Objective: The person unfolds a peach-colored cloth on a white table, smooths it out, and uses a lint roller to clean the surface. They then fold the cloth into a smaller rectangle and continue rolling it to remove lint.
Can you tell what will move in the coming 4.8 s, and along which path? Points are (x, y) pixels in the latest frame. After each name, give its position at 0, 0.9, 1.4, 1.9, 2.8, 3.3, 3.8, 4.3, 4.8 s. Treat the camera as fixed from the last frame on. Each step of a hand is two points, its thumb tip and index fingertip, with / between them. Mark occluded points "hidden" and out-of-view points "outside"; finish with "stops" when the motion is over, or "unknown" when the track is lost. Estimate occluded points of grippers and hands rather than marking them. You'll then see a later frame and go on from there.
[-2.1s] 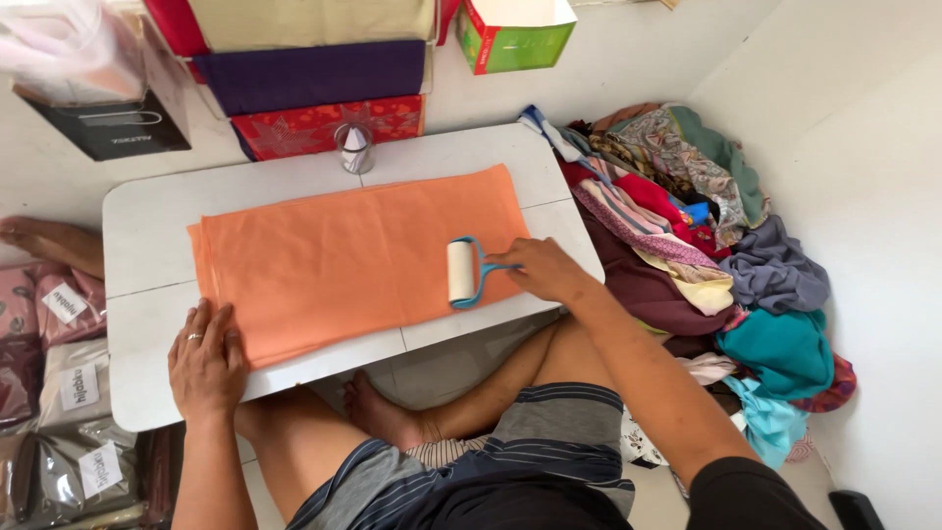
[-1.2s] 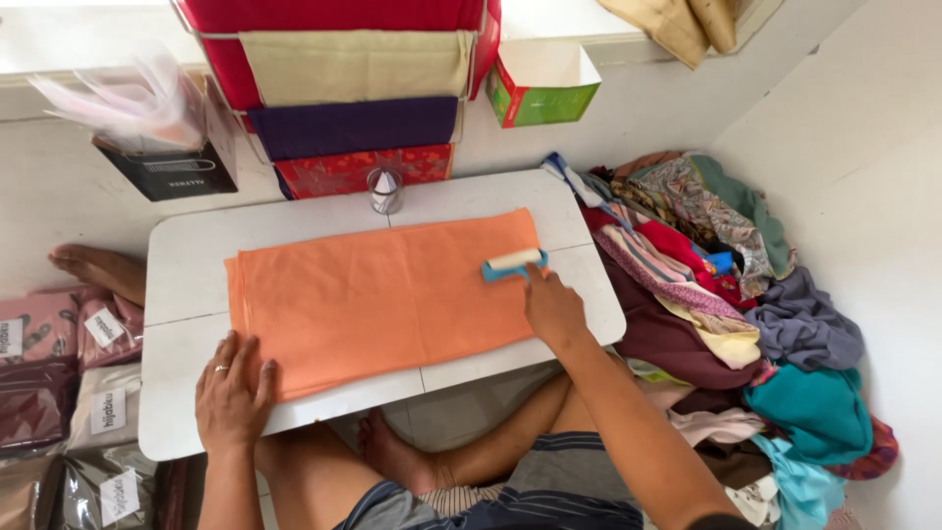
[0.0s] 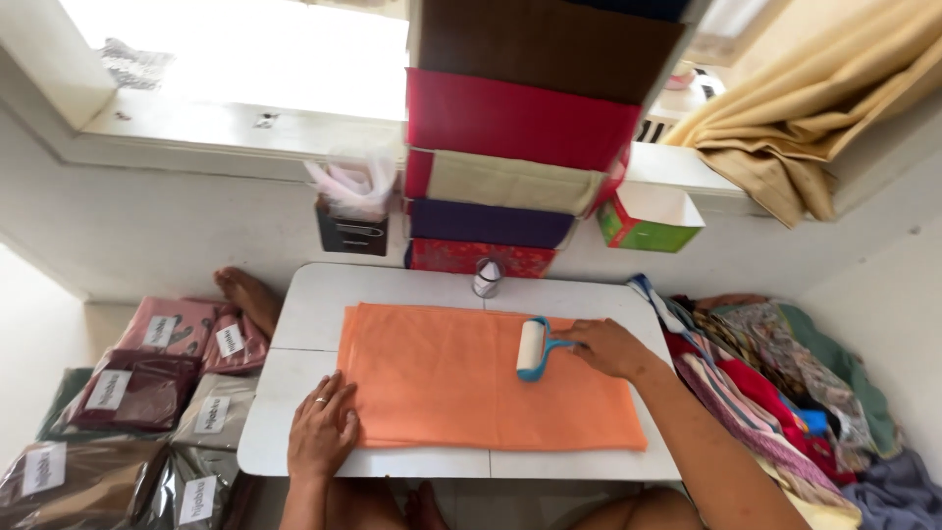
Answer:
blue lint roller: (539, 347) (398, 324) (614, 342) (504, 364) (507, 363) (359, 362) (537, 379) (611, 394) (414, 401)
left hand: (349, 414)/(353, 383) (346, 408)/(351, 386) (346, 411)/(351, 386) (346, 412)/(353, 388) (343, 407)/(344, 380) (339, 406)/(337, 376) (344, 407)/(350, 387) (342, 409)/(348, 387) (325, 408)/(328, 373)
right hand: (572, 345)/(549, 335) (432, 321)/(408, 313) (648, 338)/(620, 330) (543, 363)/(516, 355) (540, 360)/(517, 353) (395, 362)/(370, 356) (578, 386)/(554, 375) (646, 393)/(628, 384) (446, 395)/(436, 397)

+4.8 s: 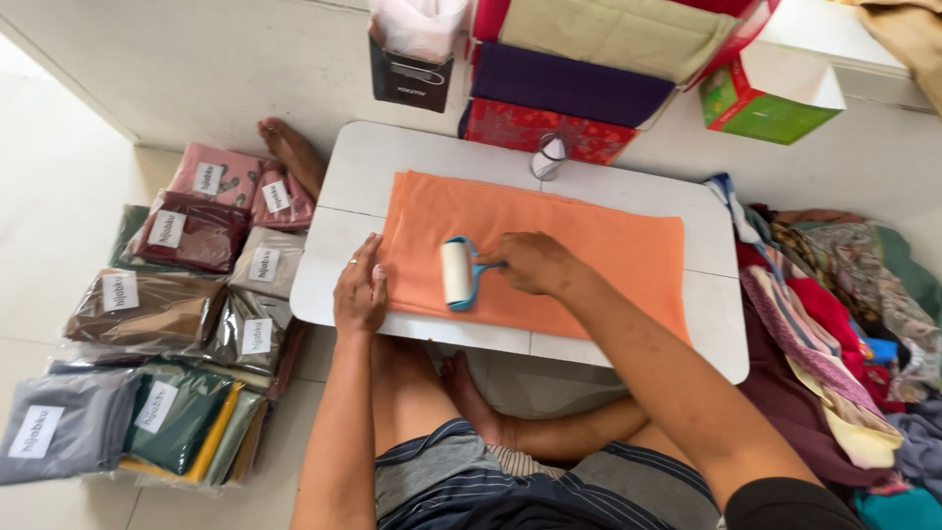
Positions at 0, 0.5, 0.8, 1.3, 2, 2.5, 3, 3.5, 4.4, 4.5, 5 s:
blue lint roller: (465, 272) (440, 278) (570, 297) (707, 315) (675, 216) (689, 333) (624, 323) (396, 284) (389, 216) (390, 211) (416, 196)
left hand: (375, 268)/(379, 235) (391, 268)/(396, 252) (400, 273)/(398, 251) (406, 271)/(397, 240) (416, 280)/(404, 246) (408, 284)/(400, 249) (377, 265)/(383, 244) (360, 258)/(378, 237) (406, 278)/(400, 275) stops
right hand: (499, 271)/(488, 271) (482, 289)/(459, 278) (612, 309)/(589, 293) (748, 331)/(725, 310) (675, 240)/(685, 220) (704, 366)/(704, 336) (664, 329)/(641, 316) (425, 294)/(405, 280) (422, 215)/(403, 204) (423, 206)/(402, 195) (454, 193)/(427, 181)

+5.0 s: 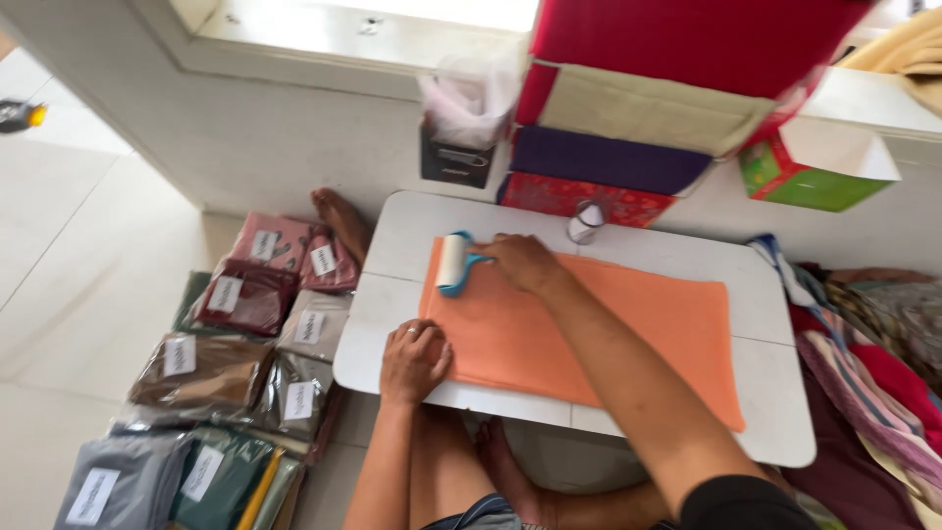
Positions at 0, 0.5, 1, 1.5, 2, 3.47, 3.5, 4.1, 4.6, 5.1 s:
blue lint roller: (459, 262) (578, 285) (707, 298) (606, 325) (734, 346) (588, 342) (585, 340) (714, 398) (487, 353) (585, 322)
left hand: (448, 344)/(440, 338) (443, 346)/(441, 340) (445, 346)/(441, 339) (441, 346)/(438, 339) (443, 344)/(443, 335) (445, 345)/(439, 330) (445, 345)/(440, 330) (439, 341)/(437, 328) (422, 338)/(426, 319) (429, 336)/(424, 317)
right hand: (496, 259)/(469, 248) (620, 287)/(601, 273) (771, 311)/(735, 291) (671, 333)/(638, 319) (788, 389)/(778, 359) (641, 369)/(622, 347) (638, 365)/(619, 344) (770, 421)/(742, 402) (520, 366)/(500, 354) (625, 340)/(603, 324)

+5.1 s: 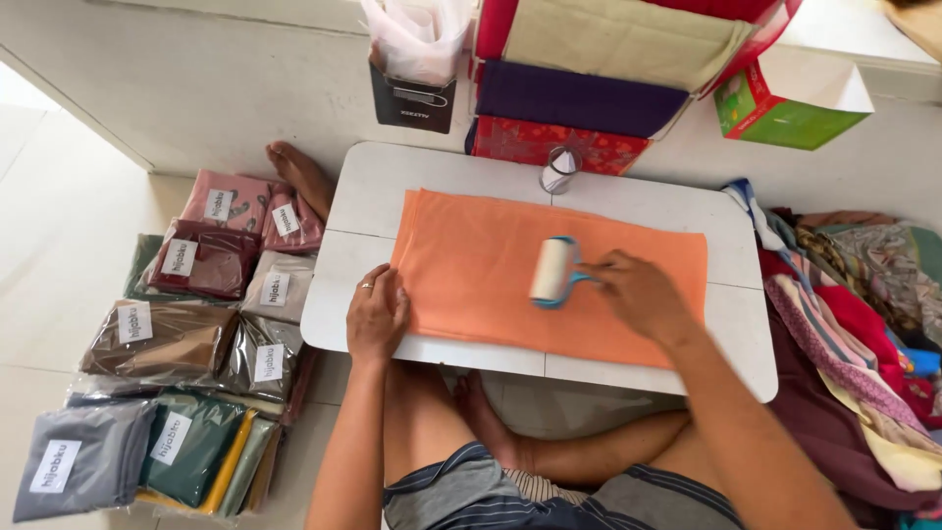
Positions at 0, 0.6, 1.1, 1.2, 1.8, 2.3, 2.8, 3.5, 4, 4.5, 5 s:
peach-colored cloth: (545, 275) (545, 275) (545, 275) (545, 275) (545, 275) (545, 275) (545, 275) (546, 291) (565, 277) (563, 234) (553, 301)
blue lint roller: (559, 272) (410, 231) (485, 226) (463, 219) (584, 243) (713, 237) (801, 98) (815, 108) stops
left hand: (399, 291)/(393, 273) (404, 298)/(400, 290) (407, 298)/(401, 292) (406, 297)/(400, 291) (406, 298)/(402, 289) (400, 296)/(388, 270) (379, 243)/(361, 206) (430, 226)/(446, 190) (417, 209)/(419, 202) (381, 270)/(393, 266) (412, 312)/(401, 303)
right hand: (597, 287)/(575, 271) (443, 235)/(422, 224) (515, 227)/(493, 218) (494, 223)/(470, 212) (628, 245)/(604, 237) (765, 247)/(740, 223) (820, 121)/(840, 77) (655, 244)/(653, 230) (717, 248)/(710, 234) (716, 293)/(708, 292) (671, 348)/(679, 340)

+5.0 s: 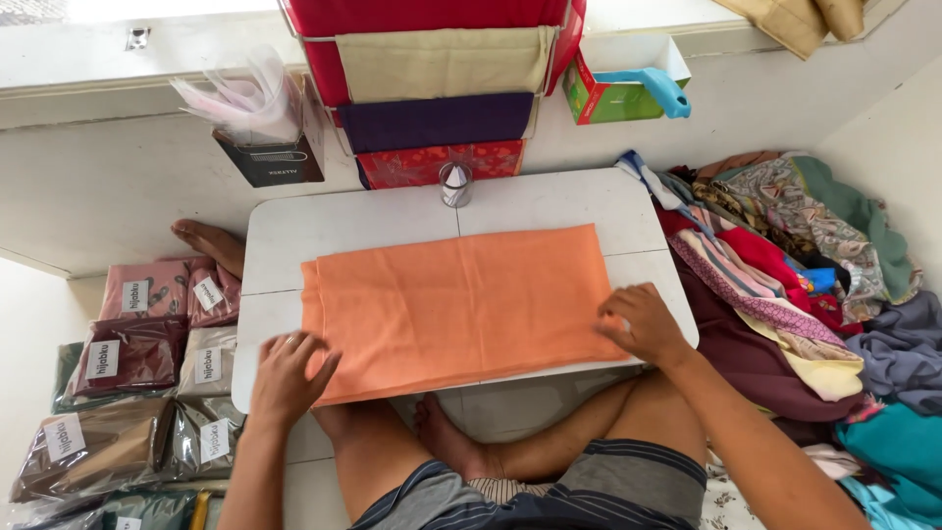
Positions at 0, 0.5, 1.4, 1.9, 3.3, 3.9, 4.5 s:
blue lint roller: (639, 82) (639, 82) (639, 82) (666, 72) (583, 228) (600, 280) (614, 354)
left hand: (339, 355)/(326, 350) (387, 346)/(359, 290) (402, 317)/(380, 278) (432, 323)/(404, 275) (434, 322)/(405, 277) (433, 324)/(404, 277) (354, 360)/(328, 319)
right hand: (591, 327)/(600, 316) (533, 302)/(541, 257) (614, 183)/(644, 179) (676, 129)/(694, 84) (592, 253)/(594, 226) (610, 314)/(612, 287) (629, 396)/(632, 361)

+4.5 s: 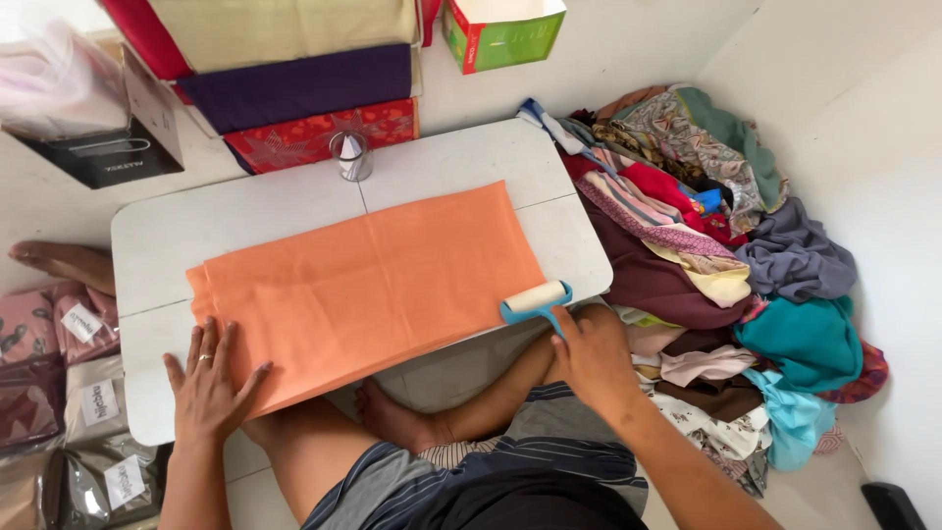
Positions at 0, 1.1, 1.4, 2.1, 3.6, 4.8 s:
blue lint roller: (537, 303) (258, 374) (368, 334) (240, 360) (295, 268) (500, 241)
left hand: (271, 361)/(232, 323) (219, 359)/(189, 335) (218, 359)/(189, 337) (187, 365)/(177, 339) (227, 371)/(213, 337) (316, 354)/(287, 310)
right hand: (556, 341)/(554, 306) (304, 360)/(271, 361) (413, 324)/(380, 317) (278, 353)/(246, 348) (337, 253)/(306, 251) (517, 263)/(516, 237)

